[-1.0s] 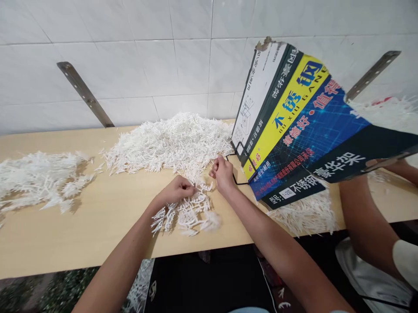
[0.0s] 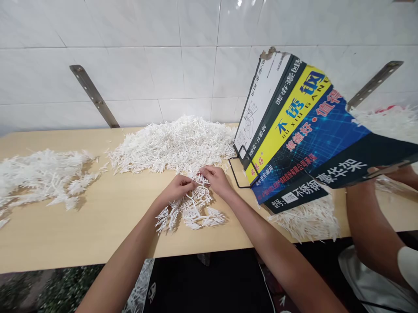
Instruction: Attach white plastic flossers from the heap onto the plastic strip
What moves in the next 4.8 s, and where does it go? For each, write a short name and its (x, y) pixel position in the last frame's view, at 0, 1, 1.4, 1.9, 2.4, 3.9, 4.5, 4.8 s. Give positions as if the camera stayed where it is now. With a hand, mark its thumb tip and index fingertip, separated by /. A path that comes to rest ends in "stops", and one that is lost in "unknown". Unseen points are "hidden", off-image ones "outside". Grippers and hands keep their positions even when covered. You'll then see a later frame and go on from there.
white branched plastic strip with flossers: (191, 209) (189, 211) (193, 206) (192, 209) (190, 199) stops
left hand: (197, 185)/(187, 192) (199, 194)/(187, 197) (198, 182)/(190, 192) (197, 190)/(185, 194) (194, 178)/(193, 183) (190, 173)/(191, 172) (197, 175)/(199, 176) (196, 175)/(198, 178)
right hand: (199, 168)/(199, 174) (215, 159)/(215, 166) (203, 168)/(197, 169) (214, 159)/(211, 165) (200, 173)/(199, 170) (198, 177)/(200, 179) (197, 172)/(199, 171) (194, 177)/(196, 175)

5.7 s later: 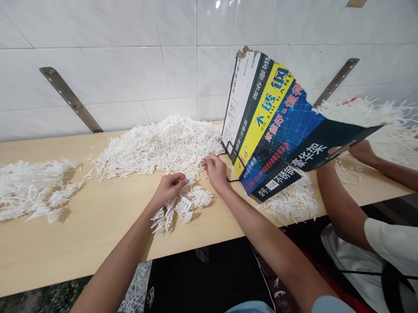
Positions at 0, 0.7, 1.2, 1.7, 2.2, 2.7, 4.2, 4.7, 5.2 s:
left hand: (189, 180)/(182, 187) (186, 179)/(179, 186) (191, 178)/(190, 184) (193, 181)/(193, 185) (187, 178)/(188, 183) (189, 177)/(192, 181) (187, 172)/(190, 174) (190, 173)/(190, 173) (187, 178)/(187, 183)
right hand: (205, 157)/(202, 160) (203, 163)/(197, 164) (192, 171)/(189, 176) (194, 169)/(196, 178) (185, 175)/(183, 177) (198, 162)/(195, 164) (188, 172)/(186, 168) (191, 169)/(190, 170) (203, 158)/(203, 161)

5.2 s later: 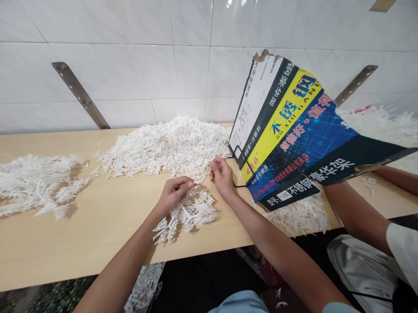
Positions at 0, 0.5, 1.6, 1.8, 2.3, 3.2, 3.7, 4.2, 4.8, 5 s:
white branched plastic strip with flossers: (187, 211) (180, 210) (182, 215) (181, 216) (183, 218) (187, 212) (183, 214) (182, 217) (179, 212) (179, 210)
left hand: (195, 182)/(194, 187) (188, 183)/(186, 176) (198, 186)/(191, 191) (198, 186)/(190, 194) (201, 192)/(193, 198) (200, 182)/(199, 189) (198, 183)/(196, 189) (199, 191)/(202, 191) (181, 174)/(192, 169) (180, 175)/(188, 165)
right hand: (211, 162)/(211, 165) (200, 173)/(195, 169) (190, 185)/(188, 178) (190, 182)/(187, 182) (204, 168)/(199, 176) (199, 170)/(197, 180) (197, 177)/(197, 183) (203, 171)/(205, 180) (205, 171)/(198, 168) (207, 172)/(200, 165)

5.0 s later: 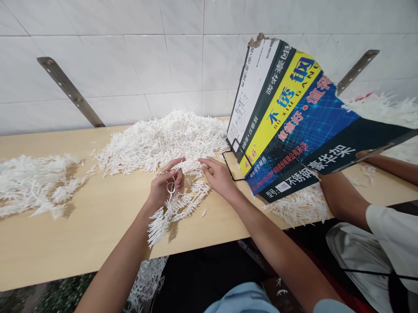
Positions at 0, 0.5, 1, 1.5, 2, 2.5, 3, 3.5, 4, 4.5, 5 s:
white branched plastic strip with flossers: (177, 205) (175, 204) (183, 205) (206, 175) (179, 190) (173, 203) (175, 192) (165, 185) (161, 183) (157, 184) (158, 184)
left hand: (177, 170)/(184, 160) (160, 158)/(184, 158) (185, 171)/(191, 164) (193, 185)/(197, 178) (158, 199)/(161, 193) (187, 193)/(195, 186) (192, 194)/(196, 180) (187, 180)/(187, 181) (184, 179)/(181, 193) (179, 180)/(184, 172) (185, 181)/(184, 184)
right hand: (204, 167)/(197, 160) (190, 181)/(193, 188) (185, 186)/(191, 195) (209, 166)/(215, 177) (193, 187)/(201, 192) (181, 196)/(191, 198) (185, 186)/(190, 190) (203, 161)/(196, 173) (192, 172)/(195, 171) (188, 177)/(190, 175) (189, 174)/(189, 178)

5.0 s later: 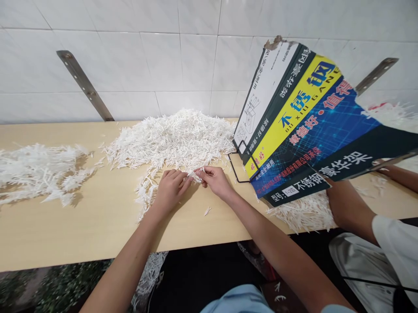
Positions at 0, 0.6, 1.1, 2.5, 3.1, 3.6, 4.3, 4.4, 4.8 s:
left hand: (190, 179)/(188, 181) (194, 184)/(189, 186) (198, 182)/(188, 193) (194, 179)/(186, 189) (192, 182)/(186, 191) (196, 184)/(194, 193) (194, 182)/(195, 189) (194, 182)/(196, 187) (194, 184)/(194, 190)
right hand: (195, 172)/(194, 176) (199, 174)/(201, 183) (211, 173)/(205, 174) (204, 172)/(198, 160) (198, 179)/(194, 171) (199, 172)/(198, 179) (197, 175)/(192, 169) (197, 175)/(195, 176) (208, 165)/(203, 161)

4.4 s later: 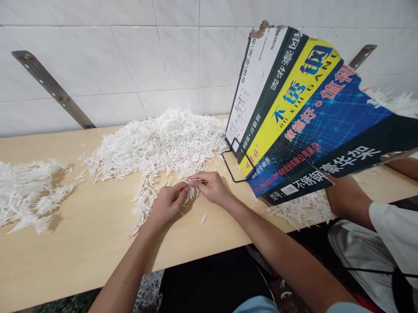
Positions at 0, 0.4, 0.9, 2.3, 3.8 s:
left hand: (188, 188)/(190, 193) (188, 190)/(188, 197) (185, 193)/(187, 198) (182, 184)/(182, 185) (185, 186)/(185, 189)
right hand: (190, 180)/(188, 181) (201, 168)/(196, 164) (206, 163)/(202, 168) (195, 174)/(190, 164) (192, 177)/(188, 176)

